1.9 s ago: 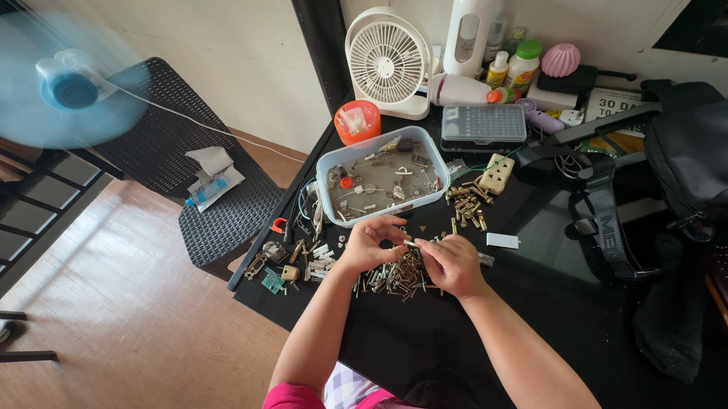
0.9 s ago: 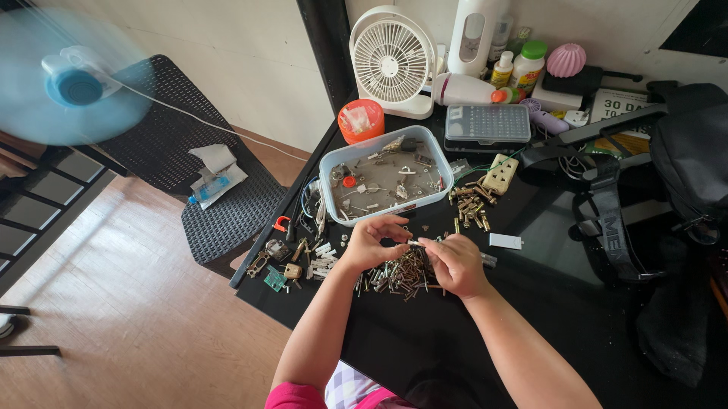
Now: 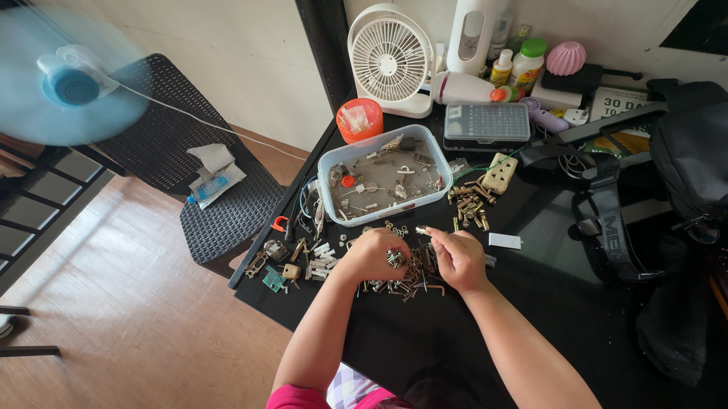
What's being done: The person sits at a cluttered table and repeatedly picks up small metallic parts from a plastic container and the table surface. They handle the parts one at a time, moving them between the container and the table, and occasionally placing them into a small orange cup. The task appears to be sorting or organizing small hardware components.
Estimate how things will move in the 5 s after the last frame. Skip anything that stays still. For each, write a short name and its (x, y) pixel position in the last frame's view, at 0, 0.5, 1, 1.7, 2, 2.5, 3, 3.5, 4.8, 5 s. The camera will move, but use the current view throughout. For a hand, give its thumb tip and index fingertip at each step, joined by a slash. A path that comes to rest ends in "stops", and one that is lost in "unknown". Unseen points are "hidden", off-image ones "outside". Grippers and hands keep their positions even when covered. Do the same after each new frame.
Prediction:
white plastic wall plug: (422, 231) (425, 228) (451, 207) (453, 209) (452, 210) (451, 209) (425, 216) (425, 220) (417, 221) (423, 217)
long brownish screw: hidden hidden hidden hidden hidden hidden (409, 204) (421, 214) stops
left hand: (403, 269)/(407, 257) (407, 265)/(406, 248) (418, 225)/(415, 217) (429, 165)/(427, 163) (432, 164)/(429, 162) (436, 158)/(437, 155) (406, 207)/(408, 206) (412, 220)/(416, 218) (406, 220)/(411, 218) (403, 218)/(410, 216)
right hand: (433, 238)/(429, 228) (435, 237)/(431, 227) (455, 219)/(454, 209) (459, 220)/(458, 211) (459, 221)/(456, 211) (458, 221)/(458, 211) (432, 226)/(432, 218) (433, 231)/(430, 221) (425, 230)/(422, 221) (432, 227)/(430, 218)

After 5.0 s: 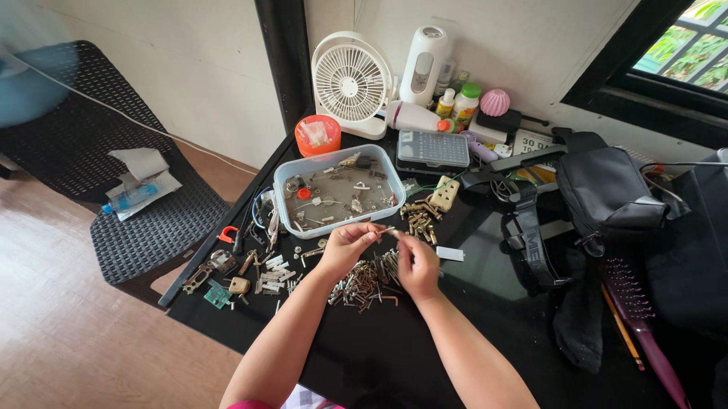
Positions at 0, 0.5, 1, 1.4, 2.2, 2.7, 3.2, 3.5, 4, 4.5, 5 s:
white plastic wall plug: (395, 233) (424, 227) (422, 228) (419, 229) (421, 229) (421, 228) (421, 229) (422, 229) (419, 229) (399, 239) (384, 255)
long brownish screw: (384, 231) (401, 256) hidden hidden hidden hidden hidden hidden hidden hidden hidden
left hand: (374, 235)/(379, 233) (397, 256)/(399, 253) (403, 258)/(397, 253) (401, 256)/(392, 249) (377, 218)/(376, 214) (383, 209)/(387, 212) (386, 212)/(392, 213) (388, 216)/(391, 214) (386, 207)/(388, 201) (377, 253)/(379, 245) (373, 262)/(377, 252)
right hand: (402, 243)/(401, 234) (426, 239)/(429, 230) (425, 240)/(428, 232) (422, 239)/(424, 234) (425, 241)/(426, 233) (425, 240)/(426, 232) (426, 240)/(426, 231) (427, 239)/(426, 231) (424, 240)/(423, 230) (406, 248)/(405, 241) (389, 263)/(387, 254)

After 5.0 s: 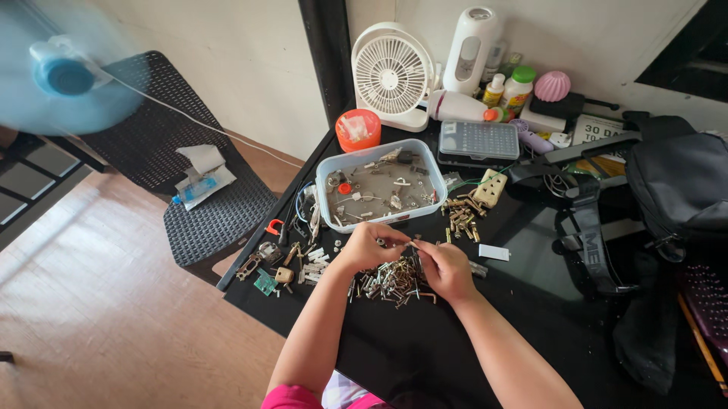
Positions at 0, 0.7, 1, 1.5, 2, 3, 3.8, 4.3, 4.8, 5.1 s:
white plastic wall plug: (413, 243) (419, 236) (419, 234) (416, 235) (422, 233) (429, 230) stops
left hand: (402, 250)/(407, 239) (409, 240)/(414, 230) (410, 241)/(413, 230) (410, 239)/(411, 228) (409, 244)/(411, 231) (403, 245)/(408, 237) (400, 246)/(408, 237) (394, 207)/(390, 198) (372, 169)/(370, 172) (374, 168)/(372, 169)
right hand: (419, 251)/(416, 242) (427, 245)/(424, 235) (427, 243)/(425, 233) (422, 247)/(420, 235) (429, 242)/(428, 233) (436, 239)/(434, 231) (434, 239)/(433, 230) (436, 238)/(434, 228) stops

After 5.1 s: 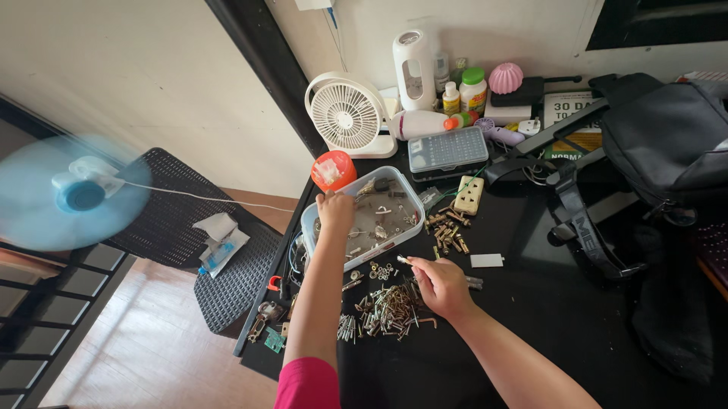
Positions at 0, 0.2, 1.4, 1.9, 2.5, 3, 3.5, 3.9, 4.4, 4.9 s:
white plastic wall plug: (404, 260) (404, 260) (383, 275) (386, 274) (385, 275) (391, 270) (391, 270) (392, 270) (397, 266) (410, 255)
short metal screw: hidden hidden (388, 268) (388, 269) (387, 270) (384, 274) (392, 297) hidden hidden hidden
left hand: (352, 205)/(351, 207) (354, 205)/(352, 205) (384, 269)/(389, 268) (383, 265)/(389, 266) (380, 265)/(387, 265) (383, 283)/(382, 278) (391, 303)/(389, 295) (392, 305)/(390, 296) (372, 272)/(369, 267) (370, 243)/(369, 236)
right hand: (414, 267)/(410, 259) (414, 267)/(410, 259) (398, 280)/(389, 271) (398, 281)/(389, 273) (398, 281)/(389, 273) (402, 272)/(396, 267) (403, 272)/(397, 267) (403, 273)/(397, 268) (407, 271)/(402, 264) (418, 260)/(415, 251)

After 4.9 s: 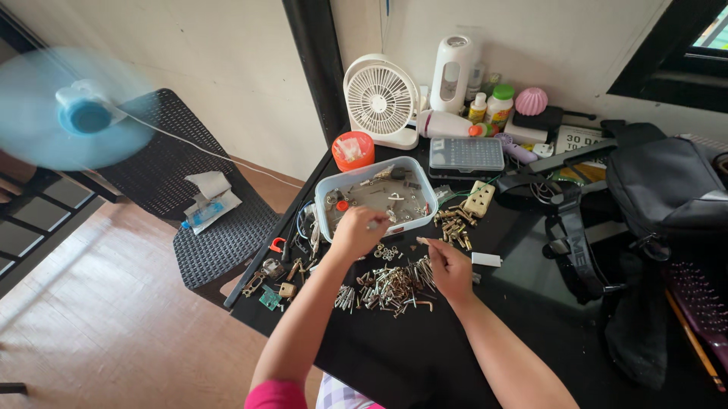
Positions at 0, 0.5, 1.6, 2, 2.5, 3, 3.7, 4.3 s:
white plastic wall plug: (423, 241) (422, 242) (421, 240) (420, 240) (426, 244) (417, 253) (412, 269) (411, 267)
small dark screw: hidden hidden hidden hidden hidden (402, 245) (411, 261) (409, 260)
left hand: (387, 224)/(387, 218) (371, 187)/(370, 185) (373, 186)/(375, 185) (378, 186)/(377, 186) (382, 188)/(380, 187) (401, 243)/(403, 245) (408, 257)/(414, 260) (409, 259)/(409, 256)
right hand: (431, 246)/(428, 238) (430, 248)/(429, 242) (429, 246)/(427, 240) (430, 247)/(427, 241) (434, 251)/(431, 244) (425, 259)/(422, 253) (429, 272)/(416, 266) (431, 270)/(416, 264)

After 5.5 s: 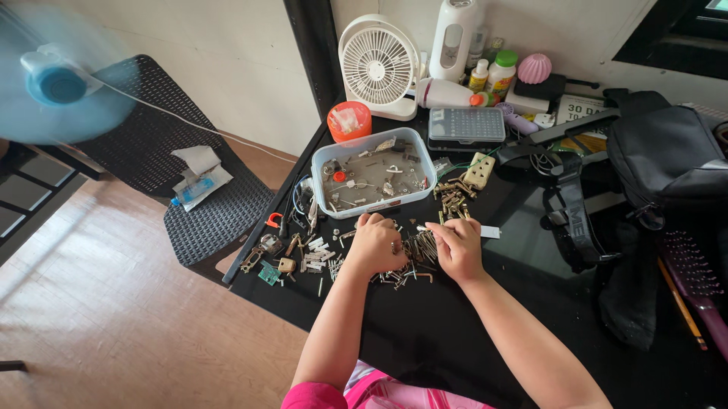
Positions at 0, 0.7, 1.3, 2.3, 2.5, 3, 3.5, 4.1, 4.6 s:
white plastic wall plug: (423, 228) (425, 228) (424, 229) (434, 216) (428, 219) (427, 218) (424, 224) (423, 224) (415, 224)
left hand: (400, 257)/(394, 252) (339, 192)/(327, 190) (337, 200)/(338, 198) (412, 229)/(408, 227) (409, 230)/(406, 225) (414, 230)/(413, 228) (420, 234)/(418, 229) (388, 218)/(385, 214) (387, 226)/(384, 226)
right hand: (435, 232)/(428, 226) (435, 232)/(430, 225) (435, 232)/(430, 225) (442, 227)/(438, 215) (439, 225)/(433, 220) (434, 227)/(433, 218) (426, 231)/(424, 226) stops

